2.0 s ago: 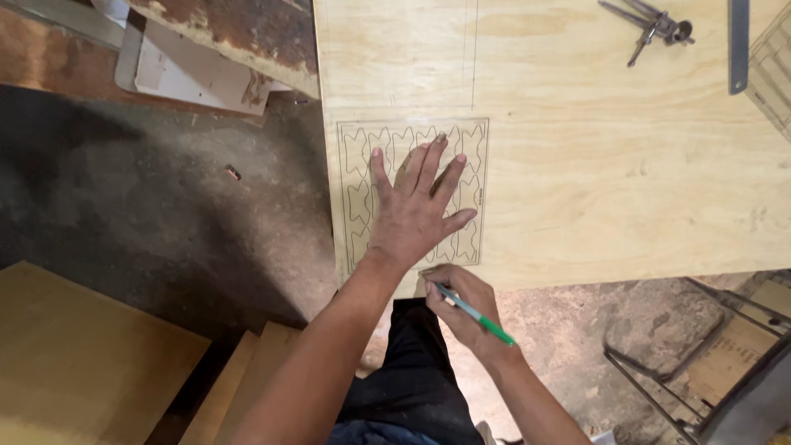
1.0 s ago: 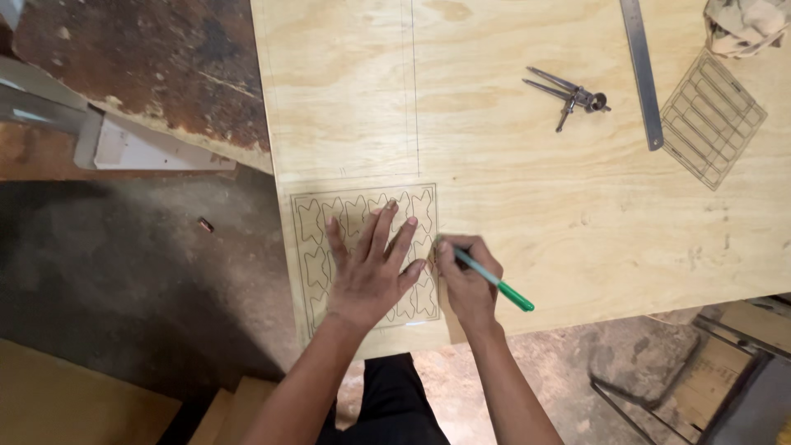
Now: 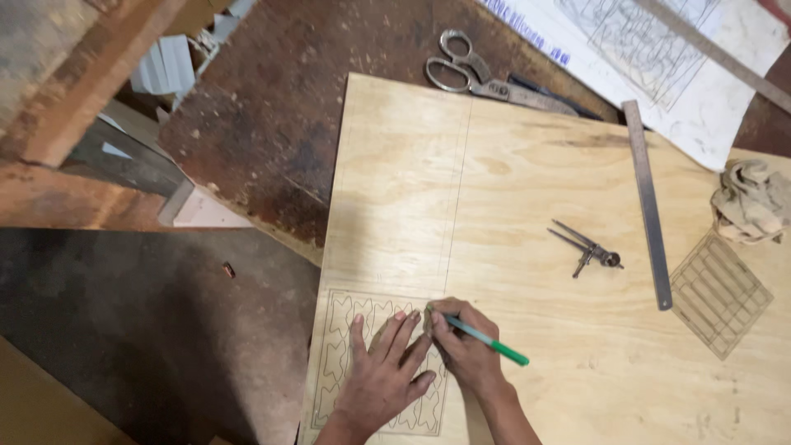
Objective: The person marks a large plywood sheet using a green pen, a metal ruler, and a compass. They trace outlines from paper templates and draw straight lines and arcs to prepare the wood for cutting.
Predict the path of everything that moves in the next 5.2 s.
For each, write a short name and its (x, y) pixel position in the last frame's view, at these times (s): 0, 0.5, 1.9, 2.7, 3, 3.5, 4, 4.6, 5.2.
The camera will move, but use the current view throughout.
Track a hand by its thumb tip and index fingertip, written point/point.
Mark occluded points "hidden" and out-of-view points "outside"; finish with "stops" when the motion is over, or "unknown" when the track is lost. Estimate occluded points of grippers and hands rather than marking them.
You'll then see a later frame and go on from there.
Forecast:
green pen: (484, 339) (509, 341) (517, 168) stops
black pen: (551, 95) (551, 95) (563, 34) (515, 310) (513, 311) (521, 311) (641, 109) (583, 132) (583, 132)
metal compass: (590, 248) (590, 248) (590, 248) (590, 248) (590, 248) (590, 248) (590, 248) (621, 260) (529, 228)
left hand: (433, 376)/(425, 333) (436, 373)/(432, 331) (446, 332)/(437, 292) (442, 333)/(439, 293) (441, 335)/(439, 295) (444, 334)/(442, 294) (441, 340)/(439, 298) (456, 317)/(453, 271) (455, 316)/(456, 268)
right hand: (437, 313)/(437, 309) (455, 305)/(456, 299) (593, 67)/(594, 49) (459, 277)/(461, 269) (456, 278)/(459, 275) (459, 278)/(462, 276) (595, 167)/(603, 181) (617, 266)/(629, 258) (515, 229)/(526, 217)

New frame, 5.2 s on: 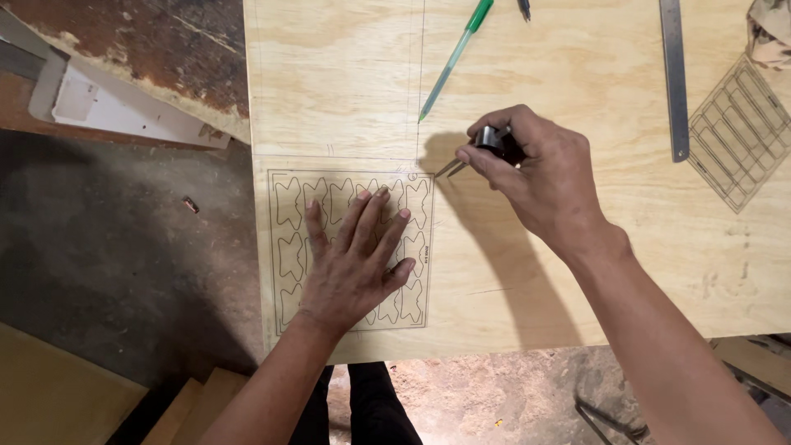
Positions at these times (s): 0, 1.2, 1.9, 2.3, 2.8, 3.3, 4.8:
metal compass: (482, 147) (475, 142) (492, 149) (479, 241) (461, 270) (456, 273) (510, 307)
left hand: (415, 265)/(406, 211) (416, 262)/(408, 211) (418, 263)/(409, 205) (420, 257)/(405, 191) (426, 247)/(410, 188) (422, 244)/(406, 184) (445, 216)/(426, 151)
right hand: (465, 151)/(477, 134) (462, 142)/(472, 123) (473, 139)/(489, 127) (472, 240)/(477, 219) (446, 267)/(451, 245) (442, 265)/(449, 246) (526, 298)/(536, 285)

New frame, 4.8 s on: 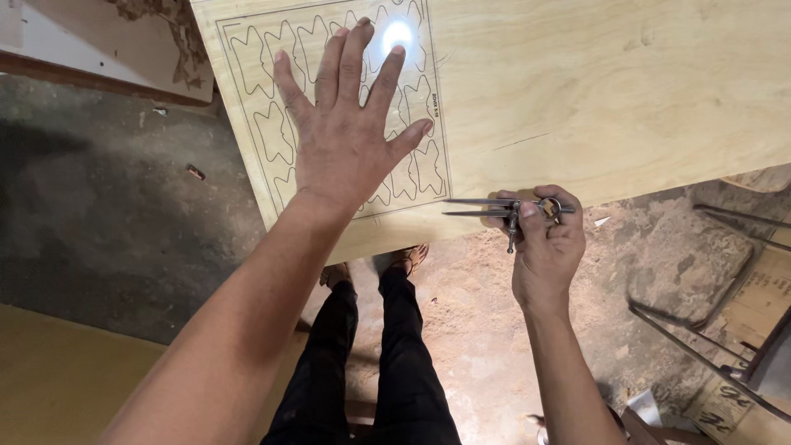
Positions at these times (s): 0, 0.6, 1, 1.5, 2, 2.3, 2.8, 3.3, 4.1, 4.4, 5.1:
metal compass: (509, 209) (507, 224) (495, 226) (408, 232) (407, 232) (408, 240) (385, 272) (409, 240) outside stops
clear template with butterfly shapes: (340, 114) (340, 114) (340, 114) (340, 114) (340, 114) (340, 114) (340, 114) (340, 114) (372, 81) outside hidden
left hand: (426, 125)/(392, 49) (426, 123)/(395, 48) (420, 127)/(388, 54) (407, 106)/(400, 55) (414, 112)/(409, 54) (429, 116)/(414, 49) (449, 122)/(425, 33) (450, 113)/(424, 19) (442, 100)/(409, 45) outside unknown
right hand: (529, 202)/(540, 187) (519, 220)/(533, 210) (497, 228)/(513, 215) (400, 233)/(412, 217) (398, 232)/(413, 218) (397, 242)/(414, 230) (362, 263)/(370, 268) (409, 243)/(420, 235) outside unknown

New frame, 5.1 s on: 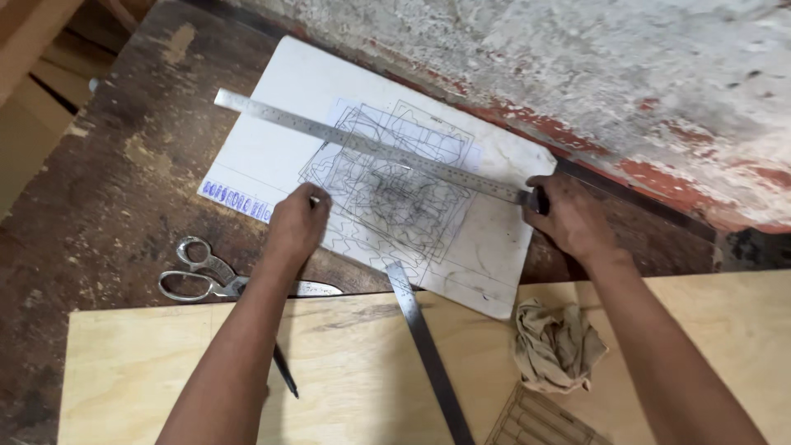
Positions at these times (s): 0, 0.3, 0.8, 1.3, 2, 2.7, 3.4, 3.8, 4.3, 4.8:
green pen: (309, 428) (309, 428) (309, 428) outside outside outside outside outside outside outside
clear template with butterfly shapes: (381, 192) (403, 192) (434, 200) stops
short steel ruler: (429, 355) (429, 355) (495, 383) outside outside outside outside outside outside outside
long steel ruler: (377, 148) (407, 123) (487, 209) stops
left hand: (327, 201)/(326, 200) (352, 181)/(338, 183) (327, 337)/(314, 328) outside outside outside outside outside outside outside
right hand: (527, 210)/(534, 186) (555, 176)/(557, 166) (488, 374)/(504, 350) outside outside outside outside outside outside outside

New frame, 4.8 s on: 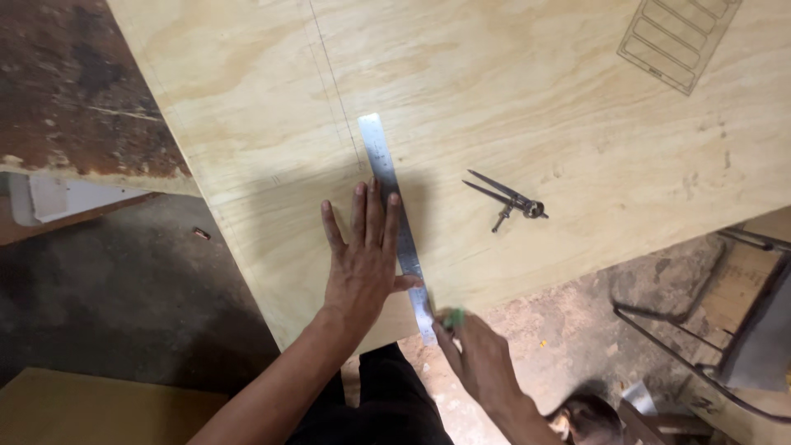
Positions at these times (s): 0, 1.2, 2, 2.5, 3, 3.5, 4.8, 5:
green pen: (452, 319) (387, 154) (359, 155) (375, 107) (387, 120) (344, 154) (468, 254) (459, 252)
short steel ruler: (398, 229) (305, 205) (304, 188) (298, 182) (297, 181) (308, 183) (356, 298) (355, 296)
left hand: (419, 287)/(390, 196) (365, 193)/(270, 211) (366, 179)/(265, 200) (361, 172)/(266, 196) (364, 165)/(264, 196) (368, 169)/(271, 197) (410, 290)/(331, 309) (410, 288)/(332, 307)
right hand: (436, 330)/(442, 323) (361, 178)/(360, 166) (339, 172)/(337, 162) (353, 143)/(353, 136) (378, 153)/(370, 147) (340, 177)/(331, 170) (437, 259)/(432, 244) (432, 263)/(429, 249)

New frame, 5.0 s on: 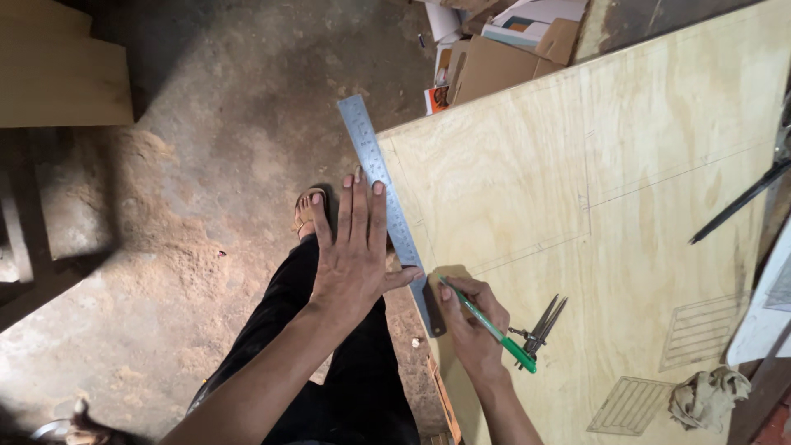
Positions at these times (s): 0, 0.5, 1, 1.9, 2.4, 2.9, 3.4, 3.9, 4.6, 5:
green pen: (489, 326) (482, 333) (478, 341) (470, 331) (468, 330) (472, 230) (460, 215) (480, 197) (478, 327) (442, 209)
left hand: (420, 279)/(372, 190) (420, 284)/(375, 194) (421, 281)/(375, 193) (423, 278)/(377, 191) (427, 273)/(385, 188) (424, 280)/(380, 189) (421, 273)/(381, 182) (421, 268)/(379, 178) (420, 260)/(376, 171) (421, 259)/(379, 173)
right hand: (445, 292)/(453, 282) (438, 297)/(445, 289) (436, 297)/(444, 292) (444, 305)/(450, 296) (448, 307)/(456, 300) (423, 211)/(430, 200) (411, 187)/(418, 176) (415, 170)/(424, 160) (449, 302)/(446, 285) (425, 229)/(421, 206)

